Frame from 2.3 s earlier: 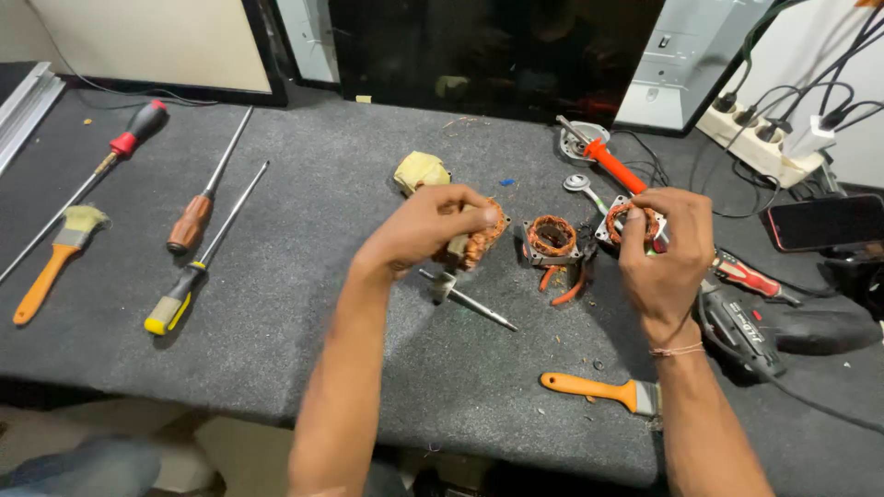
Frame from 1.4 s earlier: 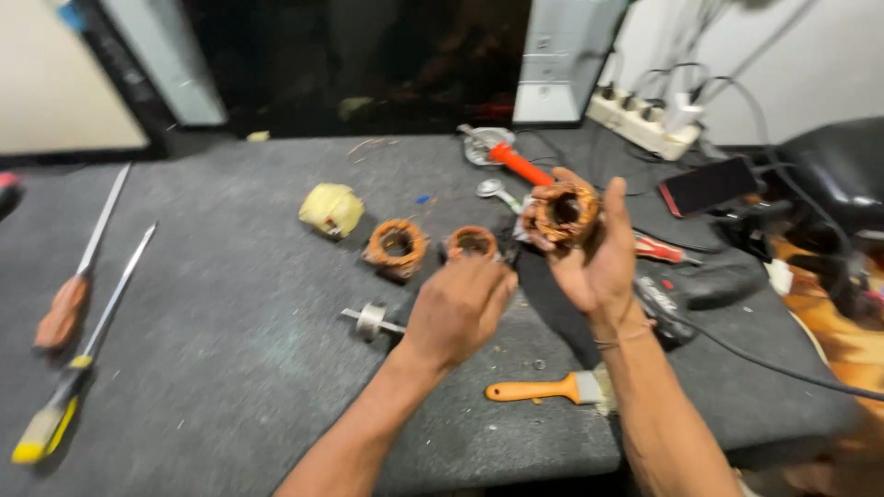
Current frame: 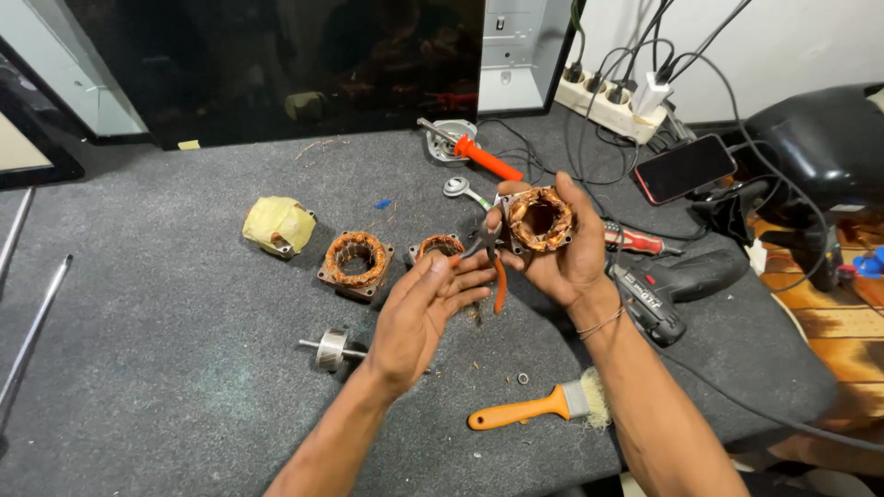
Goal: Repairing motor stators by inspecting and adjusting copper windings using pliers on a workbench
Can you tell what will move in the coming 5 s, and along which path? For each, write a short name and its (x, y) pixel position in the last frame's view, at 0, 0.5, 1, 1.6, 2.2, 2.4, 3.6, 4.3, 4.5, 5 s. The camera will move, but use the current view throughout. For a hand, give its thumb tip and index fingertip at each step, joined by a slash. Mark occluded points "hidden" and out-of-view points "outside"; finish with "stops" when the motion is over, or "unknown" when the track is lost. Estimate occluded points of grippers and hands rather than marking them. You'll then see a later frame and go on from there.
thick stator with copper windings: (539, 221) (532, 217) (497, 206) (499, 204) (497, 206) (494, 210) (481, 225) (477, 231) (469, 238) (468, 241)
orange-handled cutting pliers: (486, 257) (464, 271) (461, 267) (467, 261) (469, 261) (478, 276) (476, 271) (471, 272) (458, 285) (456, 283)
left hand: (440, 262)/(447, 289) (428, 263)/(430, 288) (430, 264)/(429, 289) (452, 269)/(462, 297) (460, 282)/(473, 293) (463, 283)/(474, 303) (435, 274)/(430, 306) (436, 275)/(435, 305) (438, 278)/(437, 309) (442, 269)/(439, 296)
right hand: (562, 176)/(499, 188) (556, 176)/(500, 187) (521, 205)/(489, 177) (492, 238)/(505, 162) (487, 242)/(501, 168) (485, 245)/(496, 172) (476, 260)/(481, 186) (468, 270)/(470, 195) (461, 279)/(460, 207) (456, 284)/(457, 211)

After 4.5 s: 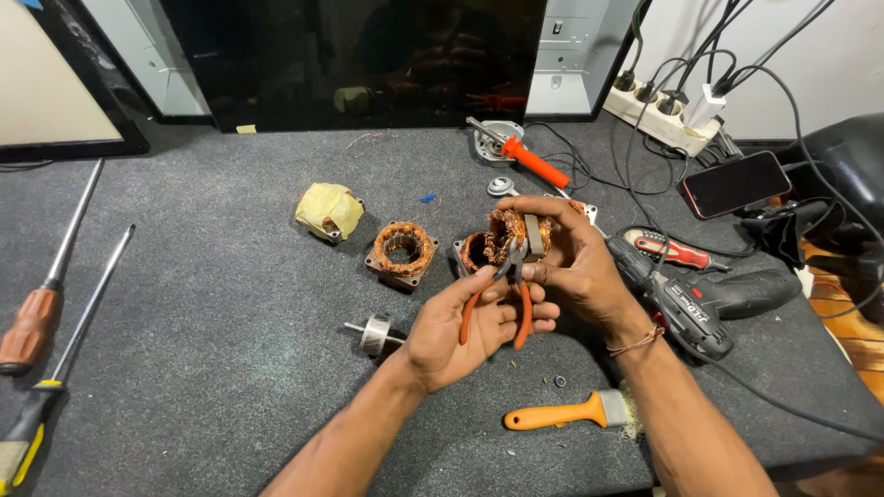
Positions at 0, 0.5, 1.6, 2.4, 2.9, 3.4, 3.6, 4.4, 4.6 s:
thick stator with copper windings: (521, 235) (520, 238) (527, 231) (515, 242) (515, 246) (513, 250) (514, 246) (509, 254) (506, 255)
orange-handled cutting pliers: (507, 280) (502, 279) (485, 270) (451, 252) (431, 247) (453, 280) (476, 280) (451, 268) (445, 262)
left hand: (487, 271)/(484, 303) (489, 264)/(484, 291) (472, 247)/(505, 278) (496, 260)/(466, 273) (473, 264)/(446, 273) (454, 286)/(447, 317) (457, 275)/(463, 289) (464, 257)/(447, 299) (460, 258)/(445, 292)
right hand: (510, 274)/(514, 203) (505, 279)/(510, 207) (509, 270)/(518, 200) (498, 279)/(505, 212) (503, 276)/(497, 221) (497, 283)/(502, 222) (499, 280)/(502, 220) (494, 282)/(500, 226) (491, 279)/(499, 226)

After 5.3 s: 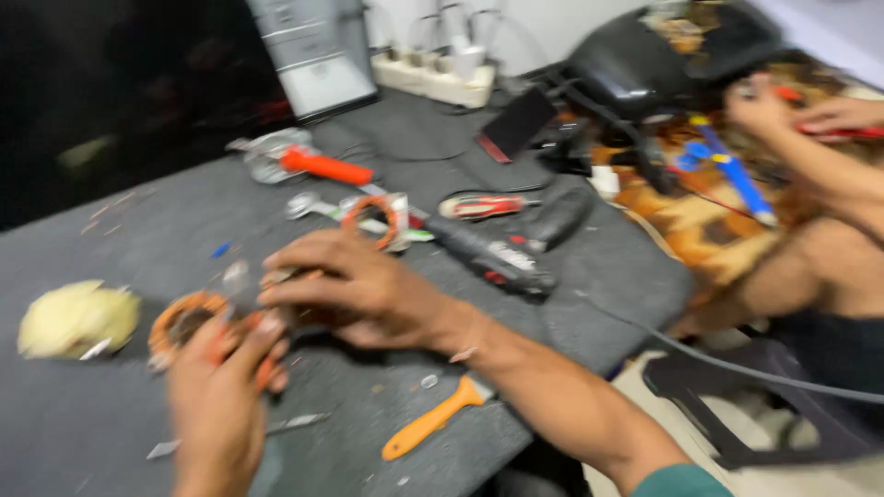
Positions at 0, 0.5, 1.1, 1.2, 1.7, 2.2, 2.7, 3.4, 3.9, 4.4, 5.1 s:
thick stator with copper windings: (307, 301) (291, 291) (315, 276) (315, 274) (312, 278) (310, 280) (316, 269) (334, 248) (330, 266) (336, 266) (357, 258)
orange-handled cutting pliers: (240, 324) (265, 325) (269, 313) (280, 325) (300, 334) (290, 330) (257, 308) (302, 314) (289, 337) hidden hidden
left hand: (282, 323)/(258, 329) (306, 312)/(261, 341) (277, 315)/(274, 345) (268, 318)/(277, 335) (288, 322)/(278, 349) (272, 323)/(275, 354) (278, 314)/(259, 352) (312, 331)/(290, 327) (327, 324)/(323, 309) (314, 317)/(314, 321) (328, 319)/(335, 304)
right hand: (300, 315)/(268, 297) (325, 309)/(279, 296) (309, 309)/(299, 246) (317, 308)/(293, 247) (299, 319)/(289, 252) (316, 321)/(276, 262) (308, 315)/(297, 234) (344, 247)/(318, 203) (339, 270)/(310, 220) (356, 267)/(311, 214) (379, 218)/(321, 228)

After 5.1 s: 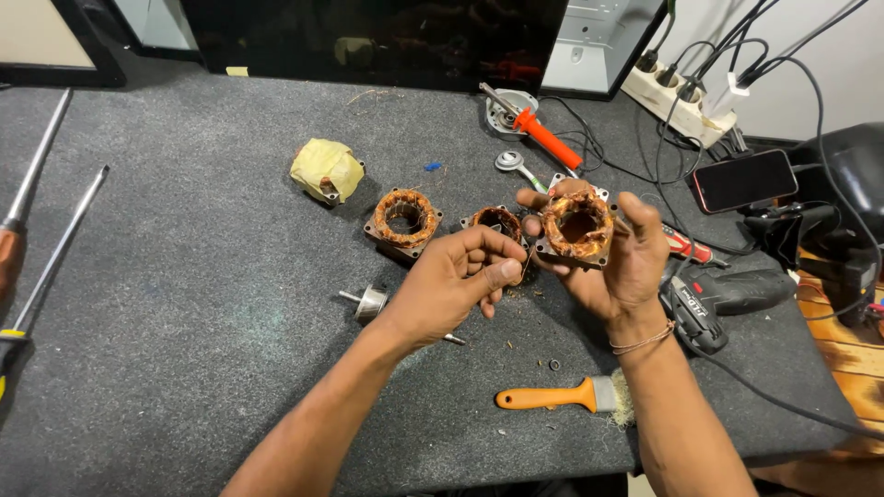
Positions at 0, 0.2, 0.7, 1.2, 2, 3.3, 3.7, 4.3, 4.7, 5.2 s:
thick stator with copper windings: (576, 228) (574, 231) (555, 241) (558, 260) (554, 271) (549, 219) (544, 219) (533, 221) (533, 223) (528, 227)
left hand: (518, 266)/(523, 257) (515, 260)/(521, 255) (523, 254)/(514, 235) (510, 264)/(516, 260) (519, 265)/(524, 258) (516, 268)/(517, 276) (506, 264)/(517, 265) (515, 255)/(519, 253) (509, 250)/(519, 245) (506, 249)/(515, 245)
right hand: (621, 203)/(558, 187) (606, 202)/(557, 194) (586, 221)/(548, 203) (592, 255)/(546, 199) (581, 273)/(538, 217) (586, 222)/(554, 182) (569, 239)/(546, 181) (547, 250)/(537, 182) (540, 253)/(534, 183) (522, 265)/(518, 193)

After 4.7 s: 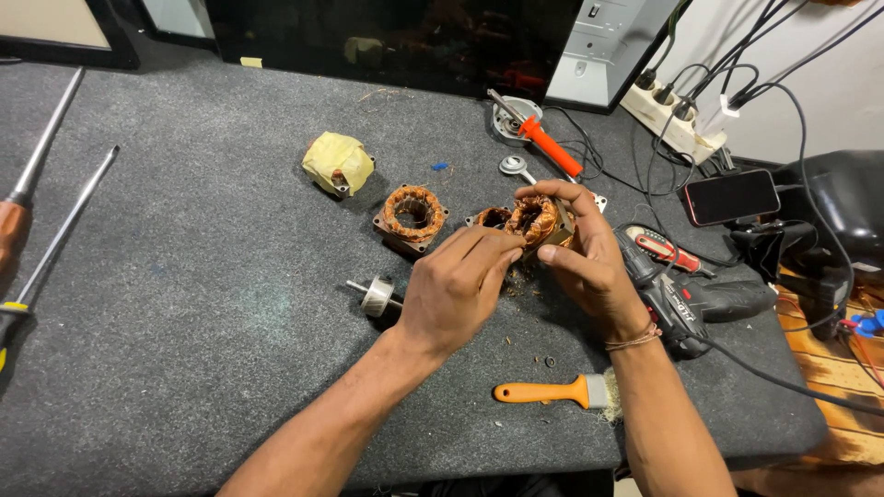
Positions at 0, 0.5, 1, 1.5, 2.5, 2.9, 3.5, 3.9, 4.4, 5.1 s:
left hand: (516, 247)/(525, 243) (514, 246)/(522, 242) (513, 252)/(522, 244) (506, 243)/(511, 240) (499, 244)/(502, 249) (503, 246)/(503, 250) (507, 245)/(505, 248) (507, 244)/(499, 256) (499, 244)/(501, 246) (501, 238)/(506, 235)
right hand: (543, 252)/(539, 187) (526, 263)/(525, 195) (524, 266)/(521, 196) (516, 275)/(511, 207) (531, 254)/(525, 191) (523, 250)/(527, 190) (519, 247)/(529, 190) (517, 251)/(528, 188) (513, 252)/(527, 187) (516, 245)/(534, 184)

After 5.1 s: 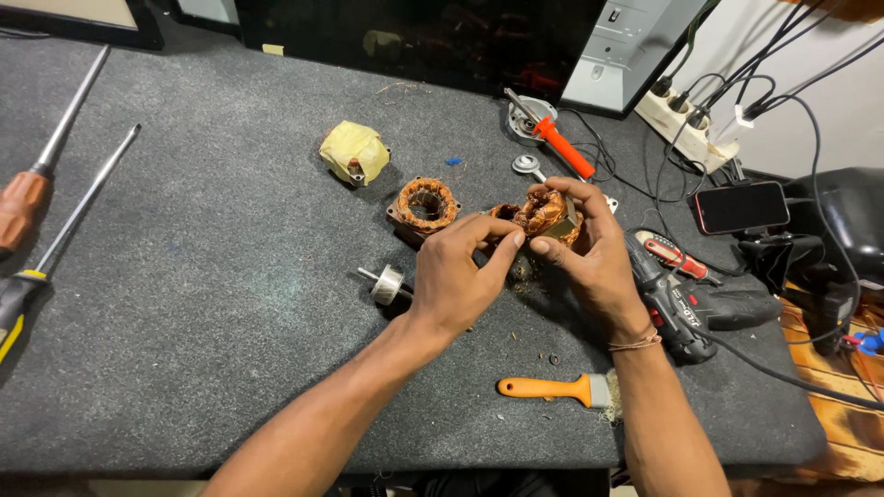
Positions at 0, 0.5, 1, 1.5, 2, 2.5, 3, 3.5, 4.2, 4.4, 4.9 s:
left hand: (516, 233)/(521, 230) (517, 239)/(513, 237) (523, 240)/(511, 225) (518, 245)/(520, 232) (513, 241)/(508, 238) (513, 240)/(506, 240) (512, 241)/(508, 242) (519, 238)/(510, 231) (521, 239)/(526, 225) (524, 238)/(527, 224) (530, 246)/(528, 217)

